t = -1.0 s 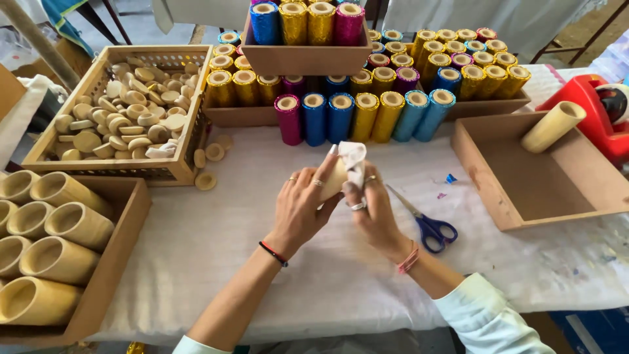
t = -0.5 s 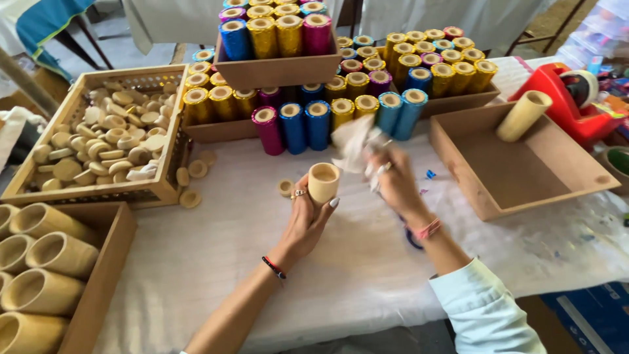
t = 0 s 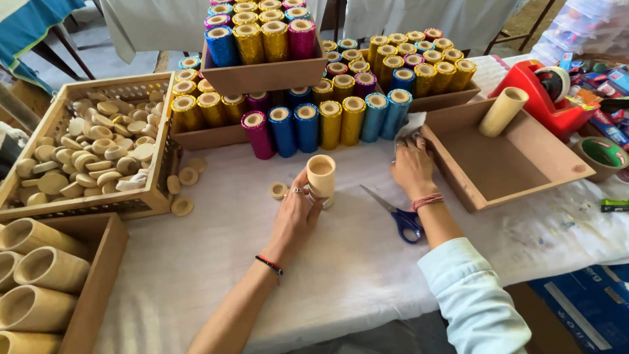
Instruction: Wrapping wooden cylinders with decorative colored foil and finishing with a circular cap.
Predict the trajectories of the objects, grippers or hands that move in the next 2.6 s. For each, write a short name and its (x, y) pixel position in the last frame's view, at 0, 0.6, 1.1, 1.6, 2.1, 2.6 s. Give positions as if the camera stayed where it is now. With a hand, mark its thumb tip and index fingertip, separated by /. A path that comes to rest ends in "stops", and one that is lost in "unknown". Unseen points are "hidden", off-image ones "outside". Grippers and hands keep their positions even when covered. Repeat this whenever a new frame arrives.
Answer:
left hand: (322, 202)/(308, 171) (339, 214)/(316, 175) (339, 214)/(317, 175) (337, 214)/(317, 174) (334, 215)/(314, 175) (326, 213)/(303, 174)
right hand: (398, 160)/(400, 144) outside unknown

